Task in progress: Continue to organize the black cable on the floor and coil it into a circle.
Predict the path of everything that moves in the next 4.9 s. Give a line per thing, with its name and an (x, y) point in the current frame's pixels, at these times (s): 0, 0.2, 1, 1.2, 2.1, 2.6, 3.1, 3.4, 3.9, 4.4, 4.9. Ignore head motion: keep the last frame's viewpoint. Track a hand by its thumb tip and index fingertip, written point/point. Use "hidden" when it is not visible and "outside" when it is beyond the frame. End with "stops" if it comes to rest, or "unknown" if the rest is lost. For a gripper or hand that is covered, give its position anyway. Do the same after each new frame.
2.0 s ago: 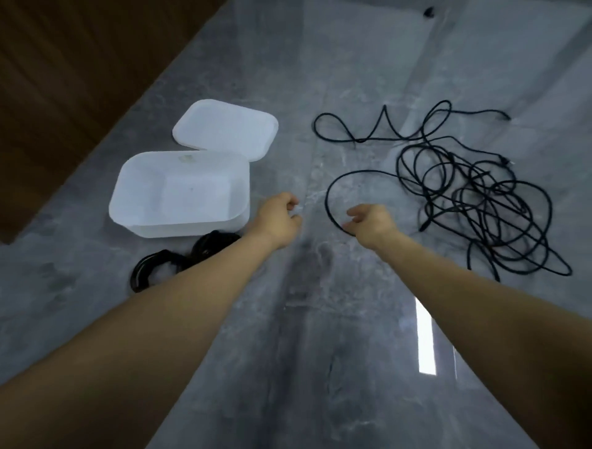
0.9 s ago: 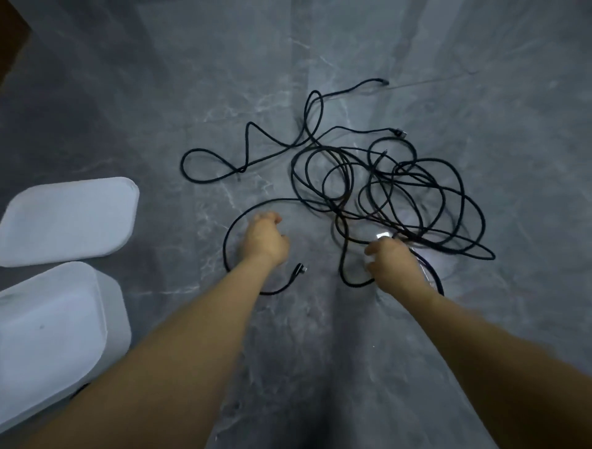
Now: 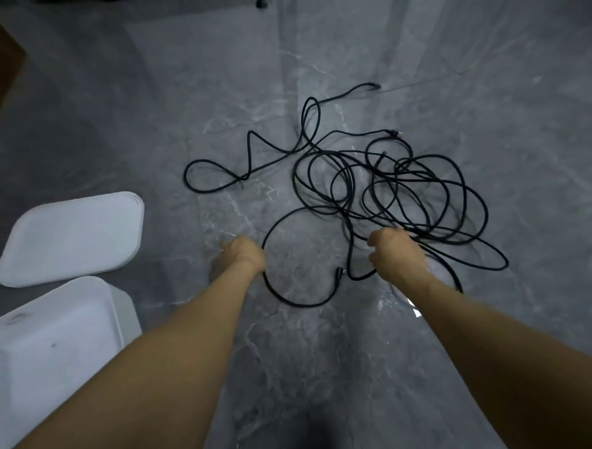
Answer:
long black cable: (390, 213) (395, 210) (396, 207) (414, 207) (447, 195) (442, 216) (430, 219) (415, 214) (407, 216) (418, 207) (424, 118)
left hand: (254, 250)/(239, 246) (267, 260)/(234, 247) (259, 225)/(266, 217) (289, 199)/(280, 175) (368, 127)/(367, 125) (329, 155)/(324, 166) (335, 132)/(347, 164) (276, 117)/(292, 126) (342, 138)/(361, 149) (368, 135)/(387, 151) (369, 39)/(389, 45)
right hand: (381, 254)/(372, 243) (380, 247)/(371, 241) (368, 205)/(373, 223) (379, 183)/(373, 203) (487, 165)/(510, 131) (484, 116)/(449, 139) (467, 130)/(436, 159) (463, 160)/(451, 176) (376, 178)/(374, 179) (396, 123)/(388, 137) (450, 15)/(427, 41)

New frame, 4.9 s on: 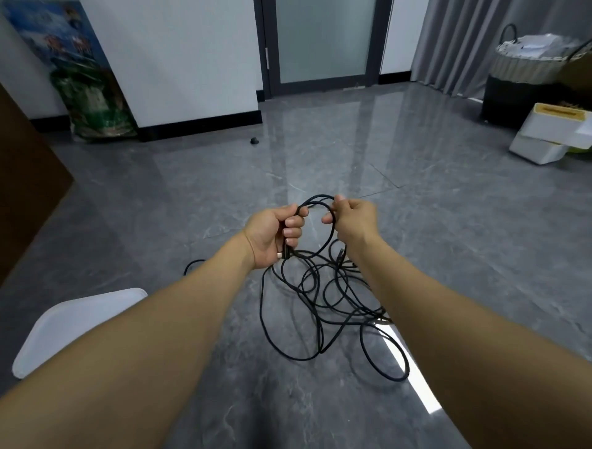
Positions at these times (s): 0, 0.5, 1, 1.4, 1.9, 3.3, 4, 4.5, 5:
long black cable: (319, 255) (303, 39) hidden hidden hidden hidden hidden hidden hidden
left hand: (297, 207)/(303, 214) outside unknown
right hand: (339, 194)/(328, 208) outside/(330, 27) unknown

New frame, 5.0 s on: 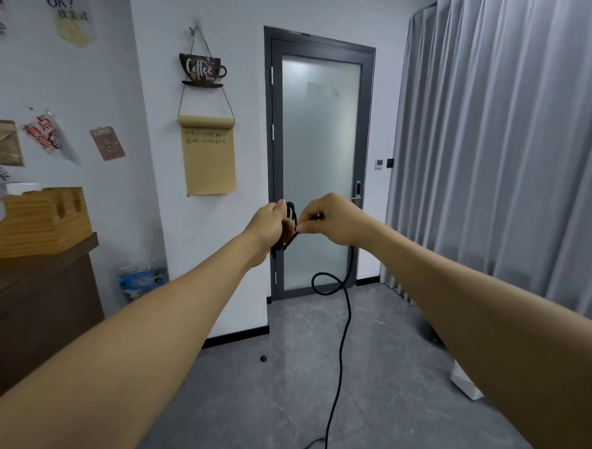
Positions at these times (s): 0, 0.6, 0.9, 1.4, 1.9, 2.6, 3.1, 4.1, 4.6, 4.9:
long black cable: (289, 227) (289, 243) (267, 232) (243, 229) (273, 220) (310, 245) (314, 246) (265, 227) (295, 240) (307, 259)
left hand: (279, 200)/(287, 219) (296, 217)/(286, 232) (262, 208)/(259, 218) (232, 213)/(231, 217) (265, 198)/(264, 211) (312, 206)/(309, 230) (315, 199)/(320, 218) (247, 195)/(251, 218) (290, 208)/(298, 234) (305, 218)/(301, 243)
right hand: (297, 227)/(298, 231) (324, 220)/(332, 230) (334, 233)/(339, 239) (352, 227)/(350, 236) (315, 241)/(305, 248) (313, 219)/(316, 218) (319, 203)/(321, 229) (323, 243)/(322, 253) (290, 227)/(303, 237) (297, 236)/(318, 237)

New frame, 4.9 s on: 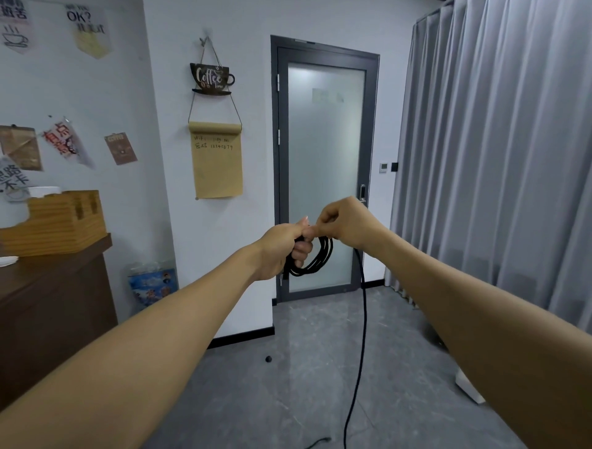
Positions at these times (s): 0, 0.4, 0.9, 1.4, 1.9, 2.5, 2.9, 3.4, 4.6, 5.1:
long black cable: (310, 254) (270, 242) (265, 227) (311, 247) (276, 243) (277, 234) (307, 258) (263, 253) (309, 262) (282, 257)
left hand: (308, 217)/(304, 240) (265, 213)/(256, 228) (256, 201)/(255, 224) (302, 209)/(302, 235) (267, 212)/(265, 227) (265, 204)/(268, 227) (301, 221)/(299, 242) (264, 228)/(256, 238) (299, 227)/(300, 246) (278, 223)/(260, 243)
right hand: (301, 233)/(320, 234) (354, 231)/(359, 239) (313, 251)/(309, 258) (300, 214)/(310, 223) (357, 231)/(363, 240) (302, 257)/(304, 260) (293, 238)/(306, 238) (356, 244)/(360, 250) (294, 239)/(305, 241) (333, 231)/(338, 237)

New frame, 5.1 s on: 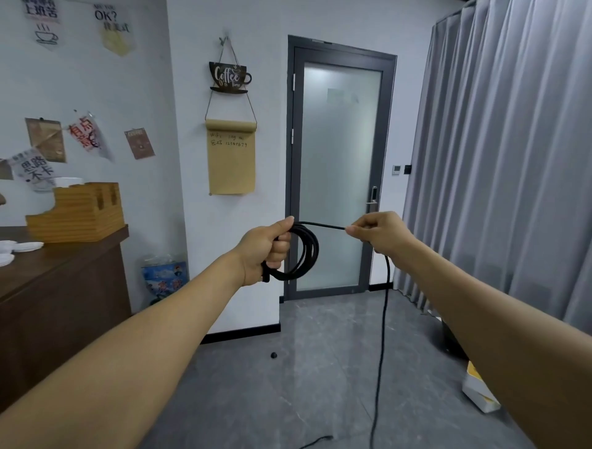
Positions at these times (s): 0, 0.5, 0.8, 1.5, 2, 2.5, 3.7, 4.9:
long black cable: (294, 251) (268, 237) (292, 235) (313, 263) (289, 251) (287, 236) (329, 266) (338, 255)
left hand: (292, 218)/(274, 236) (255, 208)/(251, 226) (284, 205)/(277, 227) (314, 226)/(310, 251) (288, 226)/(277, 236) (284, 213)/(277, 232) (335, 256)/(330, 257) (335, 216)/(332, 244)
right hand: (345, 228)/(349, 234) (376, 247)/(375, 249) (328, 259)/(328, 264) (314, 240)/(322, 241) (379, 245)/(381, 246) (338, 263)/(336, 268) (340, 254)/(344, 267) (352, 233)/(344, 238)

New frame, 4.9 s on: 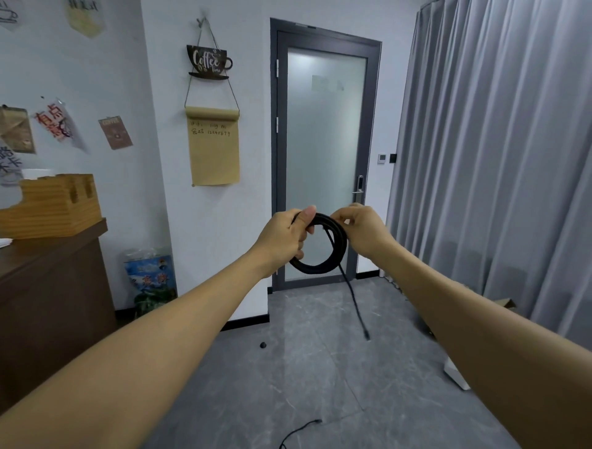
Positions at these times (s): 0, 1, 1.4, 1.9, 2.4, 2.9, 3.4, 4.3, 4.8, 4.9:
long black cable: (319, 243) (304, 242) (300, 234) (286, 233) (295, 226) (293, 221) (300, 220) (291, 214) (293, 206) (297, 206)
left hand: (314, 204)/(312, 232) (307, 207)/(297, 227) (303, 200)/(293, 219) (286, 199)/(279, 212) (282, 189)/(291, 211) (280, 183)/(284, 206) (291, 183)/(289, 201) (273, 180)/(279, 200) (263, 187)/(283, 204) (264, 185)/(284, 203)
right hand: (333, 221)/(325, 226) (317, 240)/(332, 244) (316, 230)/(322, 241) (321, 219)/(326, 234) (322, 215)/(320, 228) (300, 212)/(298, 217) (307, 232)/(307, 234) (326, 227)/(327, 231) (305, 204)/(304, 207) (304, 203)/(303, 208)

